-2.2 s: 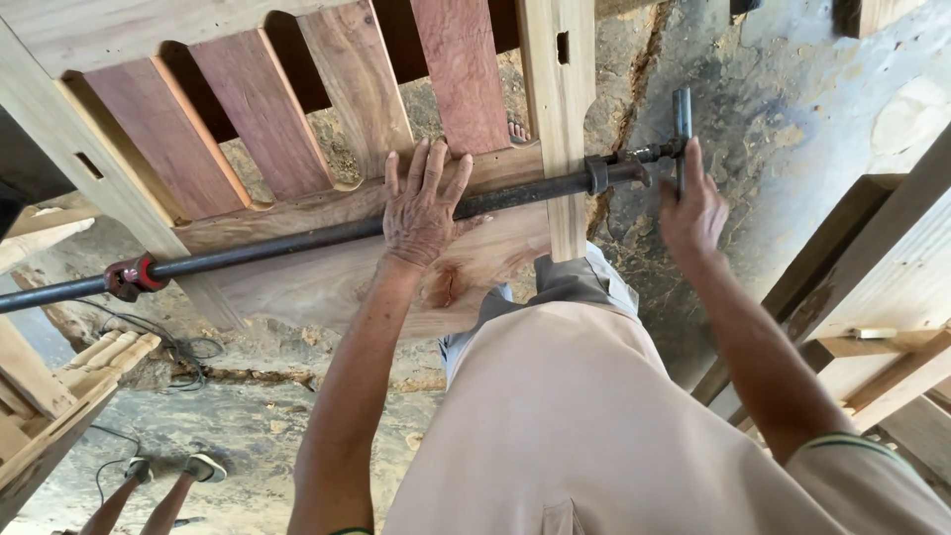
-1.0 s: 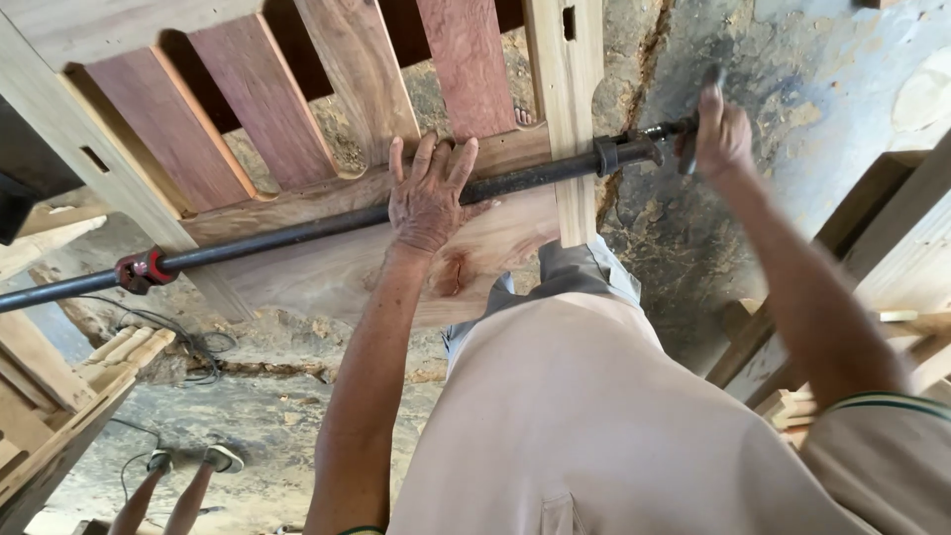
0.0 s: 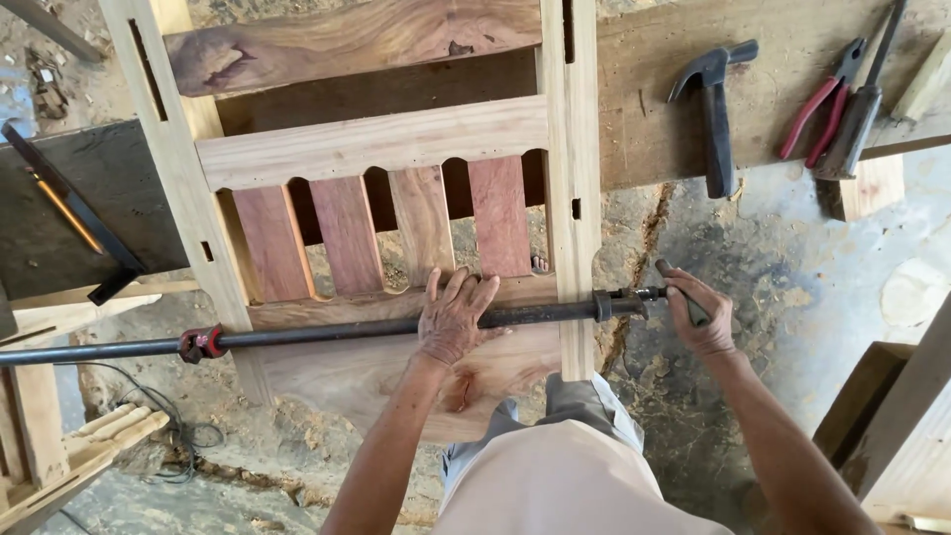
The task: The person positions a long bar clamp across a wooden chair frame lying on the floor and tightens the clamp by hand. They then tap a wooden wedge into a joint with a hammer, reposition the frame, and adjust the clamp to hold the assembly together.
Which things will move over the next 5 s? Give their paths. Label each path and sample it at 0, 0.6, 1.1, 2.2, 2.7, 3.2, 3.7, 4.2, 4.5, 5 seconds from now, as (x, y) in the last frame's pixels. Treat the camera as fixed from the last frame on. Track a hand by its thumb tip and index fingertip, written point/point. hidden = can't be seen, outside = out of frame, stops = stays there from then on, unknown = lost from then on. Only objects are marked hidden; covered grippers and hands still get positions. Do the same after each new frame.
long bar clamp with red jaw: (305, 334) (311, 339) (332, 335) (279, 299) stops
claw hammer: (716, 107) (716, 107) (716, 107) (716, 107) (716, 107) (716, 107) (716, 107) (692, 102) (717, 135) (588, 413)
right hand: (670, 285)/(668, 277) (668, 270)/(655, 275) (666, 265)/(660, 299) (628, 413)/(629, 409) (655, 423)/(655, 417) (735, 233)/(734, 233) (662, 189)/(720, 157) (691, 158)/(712, 142) (689, 194)/(694, 188) (592, 387)/(584, 388)

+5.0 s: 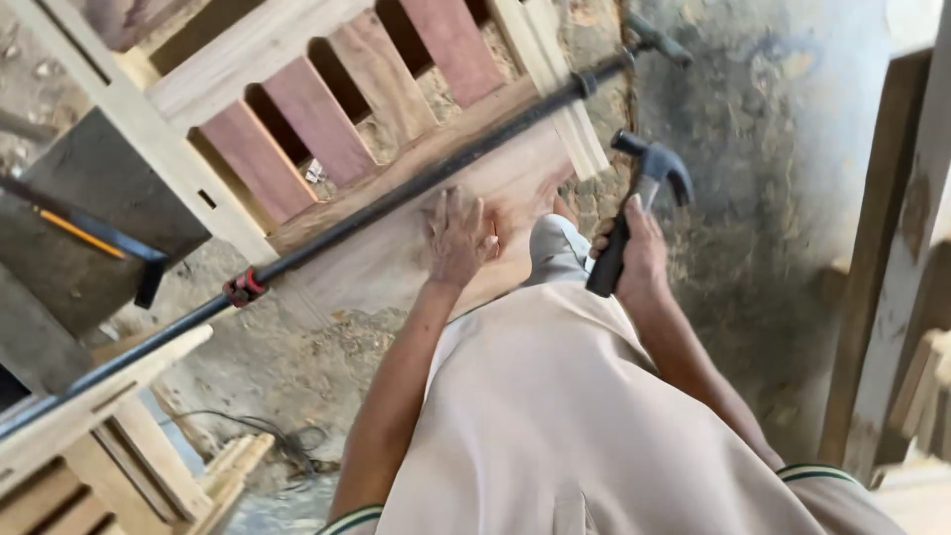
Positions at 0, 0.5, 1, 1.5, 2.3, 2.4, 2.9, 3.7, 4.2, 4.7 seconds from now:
claw hammer: (633, 205) (564, 267) (540, 261) (554, 291) (541, 263) (548, 258) (633, 249) (470, 238) (471, 246) (466, 248)
left hand: (494, 237)/(478, 196) (493, 243)/(479, 199) (494, 242)/(481, 197) (493, 242)/(480, 196) (492, 241)/(478, 197) (491, 240)/(478, 196) (462, 248)/(431, 220) (328, 281)/(287, 282) (257, 229)/(209, 242) (233, 222)/(206, 228)
right hand: (629, 196)/(622, 204) (576, 247)/(560, 258) (554, 246)/(539, 255) (567, 272)/(552, 275) (557, 242)/(542, 257) (560, 245)/(544, 259) (612, 262)/(620, 257) (478, 260)/(482, 239) (463, 272)/(476, 260) (456, 261)/(467, 253)

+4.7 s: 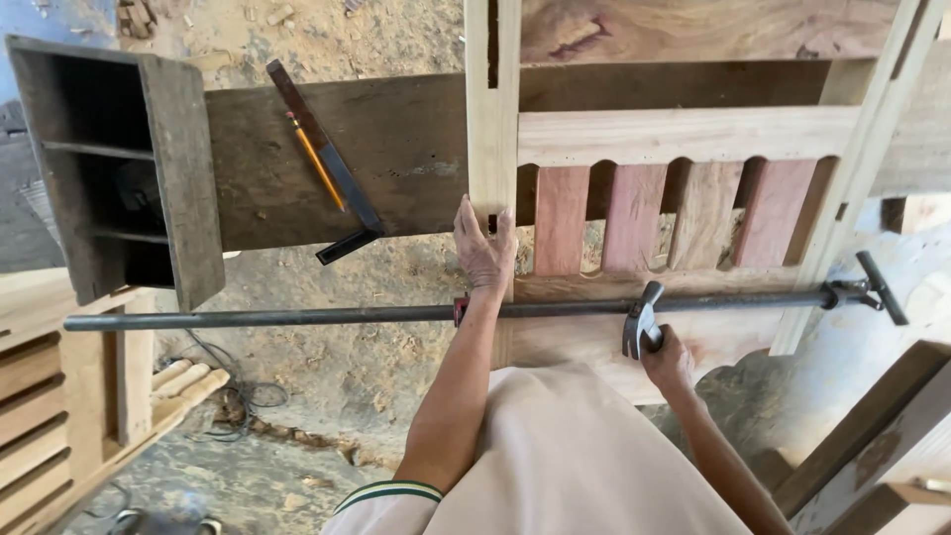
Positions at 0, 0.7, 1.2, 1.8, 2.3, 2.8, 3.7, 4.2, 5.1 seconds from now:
claw hammer: (648, 327) (652, 312) (651, 316) (654, 313) (651, 292) (657, 297) (660, 320) (656, 340) (648, 302)
left hand: (509, 210)/(463, 195) (511, 165)/(455, 149) (517, 115)/(448, 98) (475, 108)/(448, 87) (510, 337)/(502, 327) (564, 398)/(551, 382) (552, 377)/(543, 362) (543, 384)/(535, 382) (544, 409)/(539, 400)
right hand: (643, 337)/(653, 334) (646, 331)/(660, 328) (647, 328)/(659, 324) (652, 333)/(661, 325) (642, 322)/(661, 308) (645, 333)/(671, 312) (652, 361)/(676, 337) (649, 377)/(677, 353) (641, 342)/(661, 321)

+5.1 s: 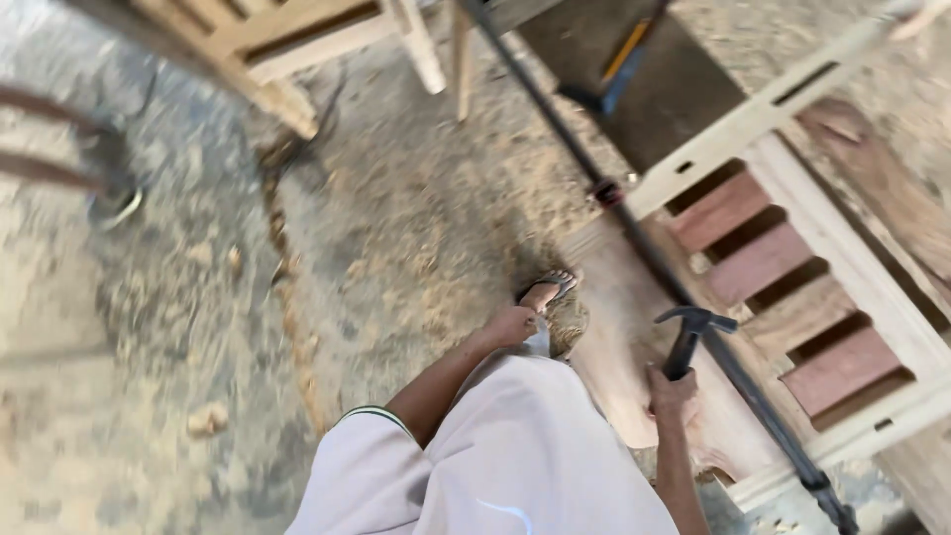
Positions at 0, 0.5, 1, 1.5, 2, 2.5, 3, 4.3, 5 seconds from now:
slatted wooden chair frame: (788, 282) (788, 282) (788, 282) (788, 282) (788, 282) (788, 282) (788, 282) (788, 282) (678, 157)
long bar clamp with red jaw: (632, 230) (632, 230) (632, 230) (632, 230) (632, 230) (632, 230) (632, 230) (632, 230) (571, 137)
claw hammer: (685, 345) (701, 371) (674, 533) outside outside outside outside outside hidden
left hand: (536, 326)/(534, 322) (495, 352)/(493, 348) (491, 358)/(490, 358) (538, 375)/(536, 375) (643, 454)/(636, 455) (748, 500)/(731, 494) (743, 507)/(733, 501) (735, 440)/(727, 435) (611, 338)/(619, 334)
right hand: (647, 364)/(670, 370) (650, 392)/(662, 401) (650, 533)/outside outside outside outside outside outside (730, 145)/(750, 132)

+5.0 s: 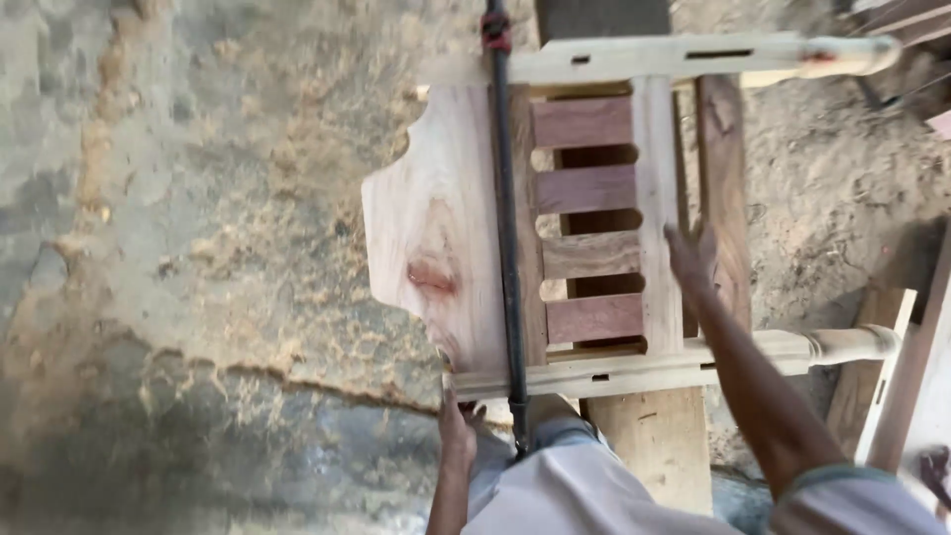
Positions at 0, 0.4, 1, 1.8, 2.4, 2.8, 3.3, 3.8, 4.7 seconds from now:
slatted wooden chair frame: (609, 220) (573, 122) (547, 84) (572, 102) (640, 168) (660, 201) (643, 196) (646, 219) (732, 193)
long bar clamp with red jaw: (502, 126) (467, 53) (451, 10) outside (634, 6) (735, 41) (777, 124) (788, 220) (802, 247)
left hand: (446, 386)/(458, 381) (430, 288)/(442, 282) (410, 255)/(416, 248) (392, 238)/(403, 228) (417, 186)/(430, 182) (455, 130)/(469, 134) (507, 44)/(512, 57) (577, 35)/(578, 47) (739, 61)/(727, 66)
right hand: (663, 233)/(685, 229) (604, 66)/(608, 87) (589, 35)/(583, 52) (618, 59)/(611, 80) (705, 157)/(693, 167) (736, 226)/(720, 235) (673, 272)/(662, 278) (643, 301)/(632, 299) (697, 251)/(668, 250)

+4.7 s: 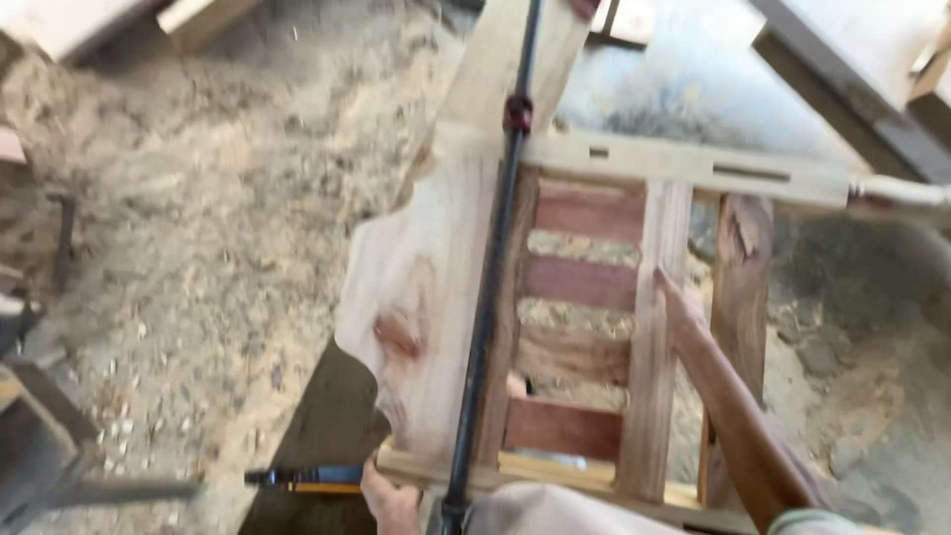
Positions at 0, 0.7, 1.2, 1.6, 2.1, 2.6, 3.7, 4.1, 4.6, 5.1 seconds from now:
slatted wooden chair frame: (602, 320) (580, 291) (582, 278) (579, 257) (572, 258) (567, 267) (523, 215) (505, 208) (515, 212) (514, 214)
long bar clamp with red jaw: (508, 171) (497, 151) (512, 139) (517, 132) (516, 125) (500, 184) (413, 212) (413, 212) (454, 114) (443, 133)
left hand: (386, 453)/(383, 445) (357, 418)/(370, 404) (331, 381)/(348, 368) (326, 345)/(340, 343) (314, 338)/(328, 335) (344, 342)/(360, 352) (394, 415)/(392, 411) (281, 398)/(292, 400) (297, 393)/(288, 397) (290, 387)/(295, 394)
right hand: (655, 264)/(650, 277) (639, 236)/(632, 252) (641, 234)/(629, 246) (643, 225)/(634, 237) (641, 228)/(631, 244) (646, 231)/(633, 252) (654, 433)/(674, 400) (638, 423)/(667, 395) (616, 418)/(631, 392) (619, 417)/(619, 393)

